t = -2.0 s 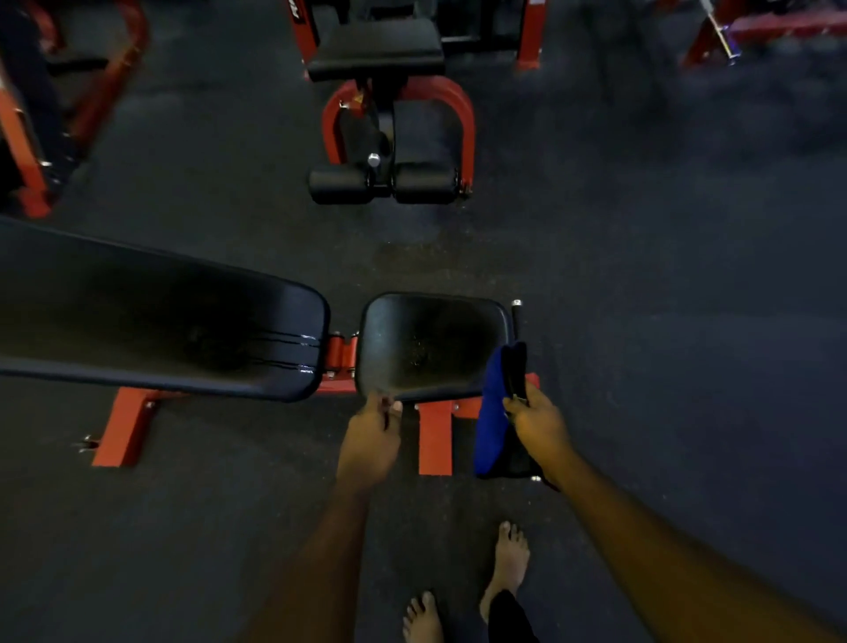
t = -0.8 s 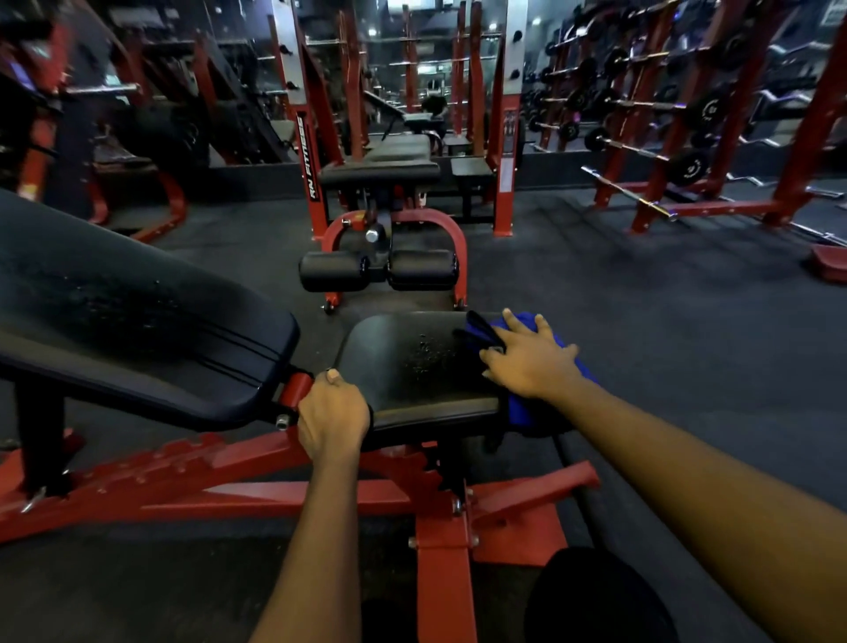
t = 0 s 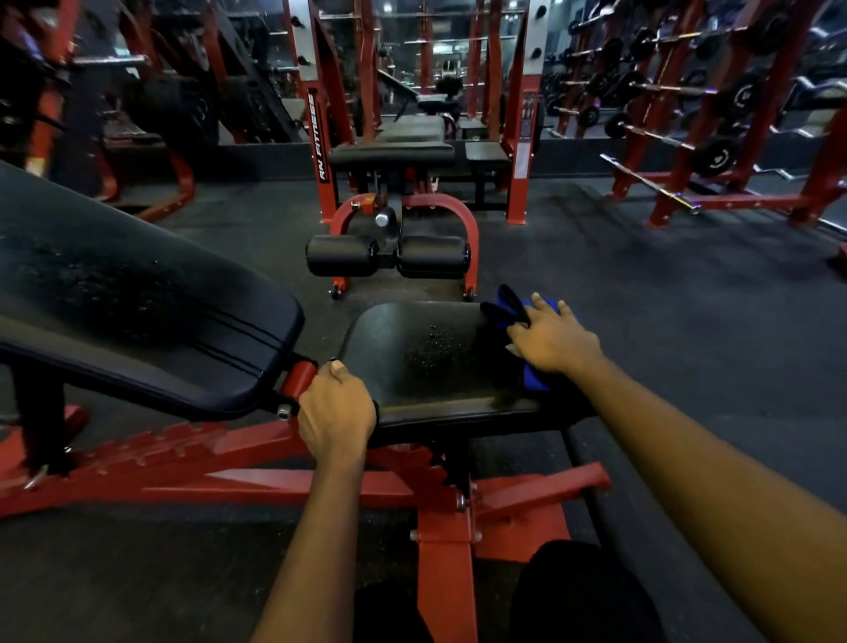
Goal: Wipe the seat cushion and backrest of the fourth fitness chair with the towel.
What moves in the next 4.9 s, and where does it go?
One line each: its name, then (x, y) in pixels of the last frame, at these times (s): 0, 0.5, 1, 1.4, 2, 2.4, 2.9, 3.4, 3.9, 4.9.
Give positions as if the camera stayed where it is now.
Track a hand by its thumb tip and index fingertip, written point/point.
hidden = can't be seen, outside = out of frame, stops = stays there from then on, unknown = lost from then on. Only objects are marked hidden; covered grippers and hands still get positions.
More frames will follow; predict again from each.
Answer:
blue and black towel: (529, 345) (530, 335) (523, 339) (526, 344) (520, 407) (534, 384) (514, 346) (472, 328) (430, 321) (408, 366)
left hand: (330, 360)/(334, 371) (331, 359)/(337, 374) (330, 359)/(336, 373) (329, 360)/(334, 373) (330, 362)/(334, 376) (330, 362)/(337, 374) (327, 359)/(336, 373) (327, 356)/(337, 375) (321, 361)/(332, 373) (199, 410)/(165, 409)
right hand: (514, 330)/(520, 303) (514, 311)/(516, 302) (485, 310)/(478, 296) (488, 323)/(480, 296) (472, 405)/(460, 359) (484, 365)/(488, 329) (478, 323)/(476, 297) (432, 306)/(429, 290) (391, 311)/(379, 291) (371, 374)/(342, 363)

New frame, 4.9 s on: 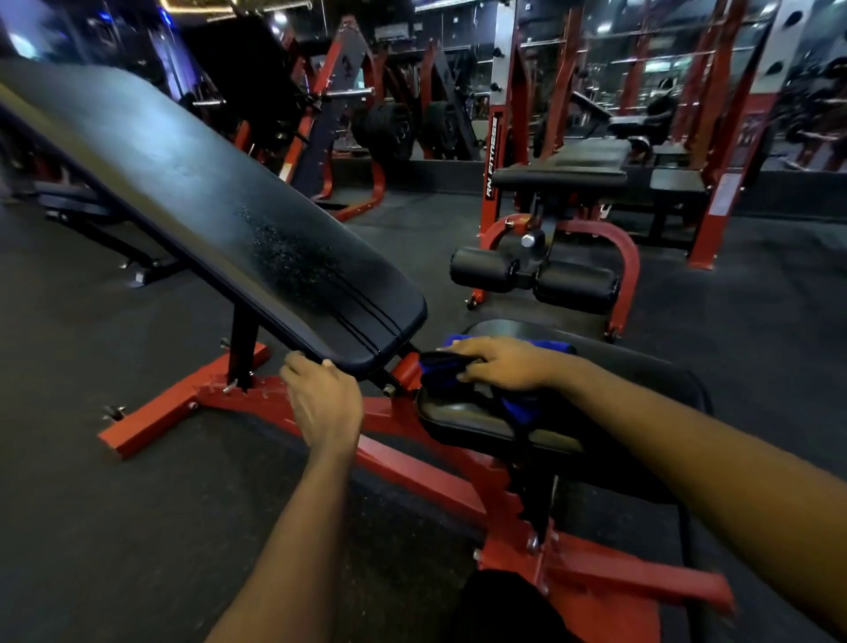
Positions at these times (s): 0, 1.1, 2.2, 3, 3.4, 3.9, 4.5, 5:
blue and black towel: (500, 382) (562, 391) (595, 392) (567, 359) (566, 415) (608, 407) (663, 410) (648, 399)
left hand: (324, 365)/(304, 358) (344, 374)/(309, 363) (417, 372)/(429, 375) (418, 383)/(427, 362) (429, 370)/(427, 362) (428, 362)/(434, 375) (426, 357)/(435, 372) (426, 355)/(435, 368)
right hand: (464, 379)/(442, 362) (532, 368)/(518, 338) (571, 363)/(552, 336) (605, 325)/(609, 308) (518, 364)/(544, 354) (582, 380)/(596, 351) (654, 378)/(671, 357) (631, 367)/(661, 348)

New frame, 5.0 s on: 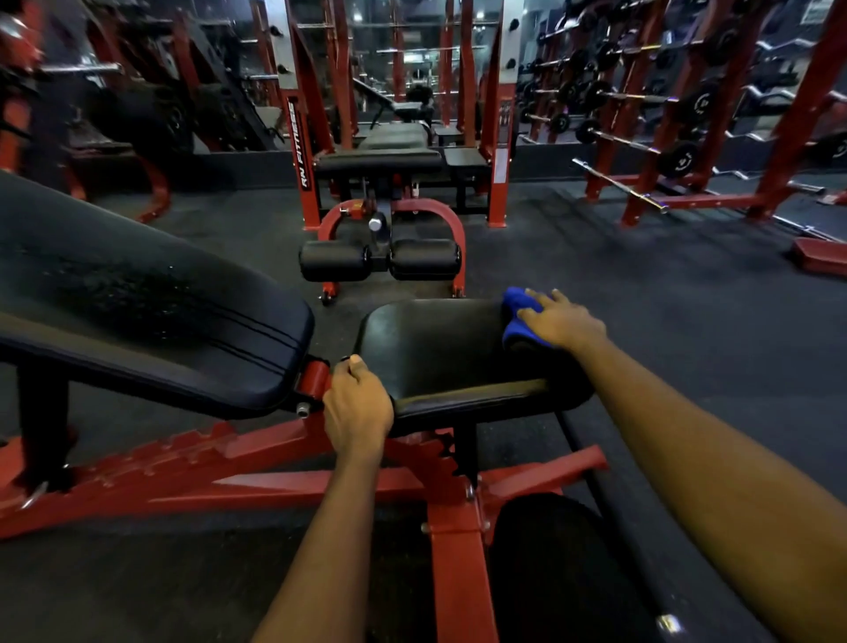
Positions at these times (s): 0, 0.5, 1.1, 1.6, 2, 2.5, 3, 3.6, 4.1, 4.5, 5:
blue and black towel: (536, 334) (502, 321) (416, 333) (383, 368) (416, 376) (471, 391) (550, 386) (566, 360) (556, 334) (509, 313) (454, 310)
left hand: (347, 357)/(354, 368) (346, 354)/(358, 364) (336, 357)/(345, 361) (277, 387)/(319, 402) (312, 369)/(335, 376) (359, 350)/(348, 363) (359, 339)/(342, 358) (364, 337)/(349, 362) (368, 337)/(361, 367) (369, 337)/(369, 368) (364, 333)/(364, 354)
right hand: (520, 312)/(532, 291) (481, 302)/(485, 287) (392, 324)/(381, 306) (352, 358)/(343, 340) (390, 359)/(399, 344) (440, 387)/(459, 351) (523, 360)/(563, 340) (568, 328)/(584, 322) (539, 309)/(545, 301) (481, 291)/(483, 291) (435, 290)/(437, 290)

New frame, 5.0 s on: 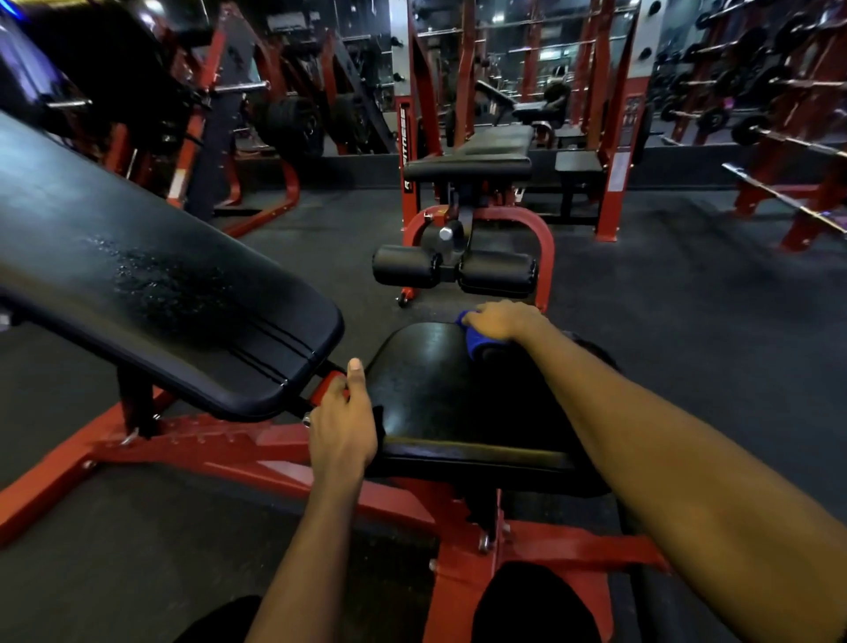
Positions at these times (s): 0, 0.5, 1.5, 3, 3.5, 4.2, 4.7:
blue and black towel: (487, 341) (410, 339) (378, 393) (480, 437) (267, 362) (300, 313) (257, 345)
left hand: (351, 359)/(363, 377) (342, 359)/(357, 367) (231, 410)/(229, 417) (231, 422)/(230, 421) (88, 352)/(48, 335) (82, 311)/(25, 303) (39, 302)/(7, 295)
right hand: (464, 317)/(474, 315) (392, 321)/(396, 321) (339, 389)/(342, 380) (442, 397)/(459, 395) (263, 310)/(275, 296) (287, 278)/(308, 265) (229, 314)/(243, 285)

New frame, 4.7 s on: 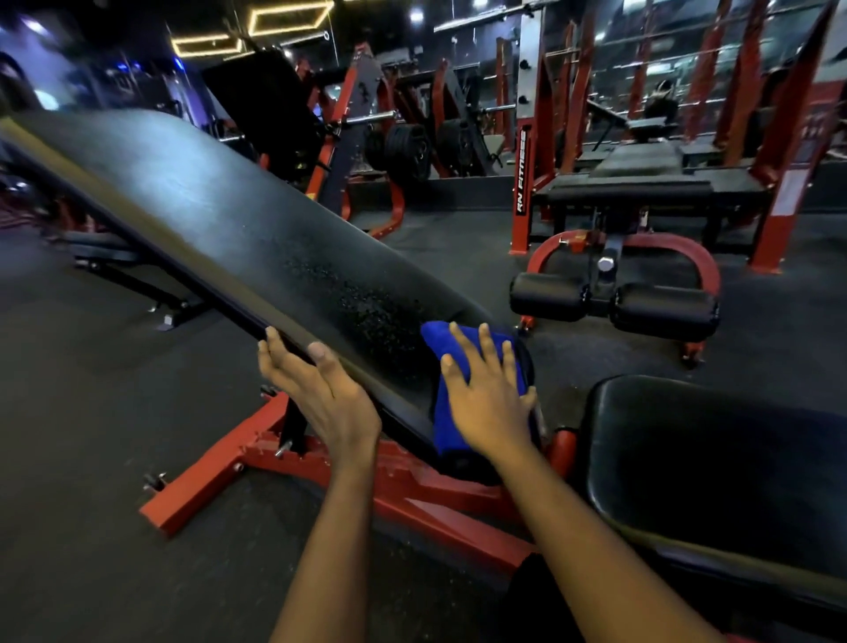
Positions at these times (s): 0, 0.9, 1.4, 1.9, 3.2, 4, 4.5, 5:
blue and black towel: (474, 391) (430, 304) (407, 290) (451, 341) (332, 292) (365, 255) (431, 299) (477, 405)
left hand: (309, 339)/(268, 326) (283, 313)/(241, 303) (285, 317)/(241, 305) (274, 309)/(247, 306) (194, 290)/(201, 293) (209, 285)/(171, 273) (237, 300)/(195, 287) (258, 318)/(216, 304)
right hand: (450, 356)/(458, 323) (408, 272)/(408, 250) (375, 263)/(368, 240) (419, 325)/(406, 299) (286, 272)/(273, 239) (348, 233)/(347, 219) (420, 276)/(421, 259) (456, 380)/(465, 346)

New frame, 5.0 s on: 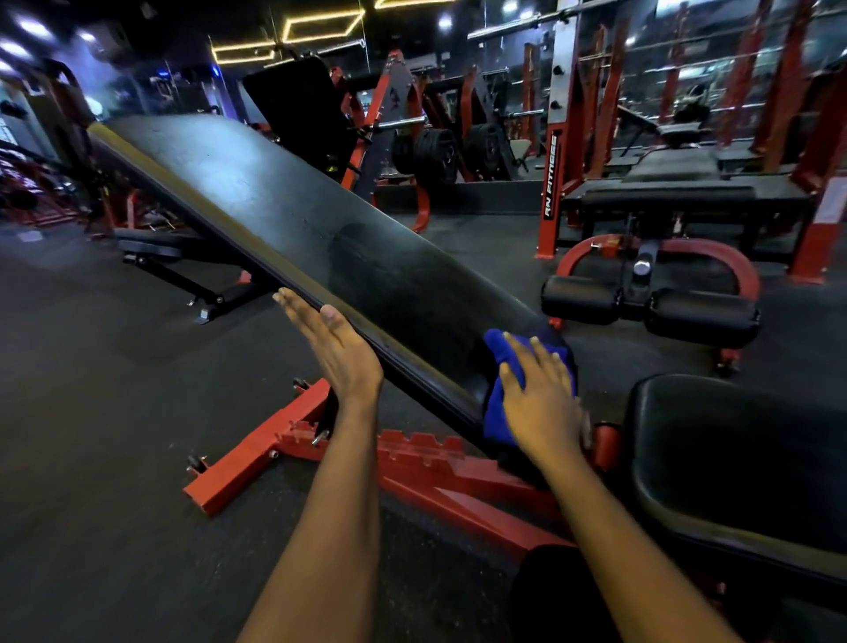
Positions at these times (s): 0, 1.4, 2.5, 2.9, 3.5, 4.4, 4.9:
blue and black towel: (523, 395) (425, 324) (374, 269) (387, 289) (398, 251) (352, 224) (345, 208)
left hand: (323, 305)/(284, 291) (320, 310)/(286, 295) (274, 281)/(244, 251) (270, 277)/(246, 250) (271, 269)/(245, 243) (196, 199)/(166, 192) (174, 168)/(138, 169)
right hand: (503, 370)/(510, 339) (388, 304)/(369, 273) (343, 250)/(331, 225) (352, 280)/(333, 248) (373, 235)/(367, 216) (327, 206)/(332, 189) (316, 188)/(323, 173)

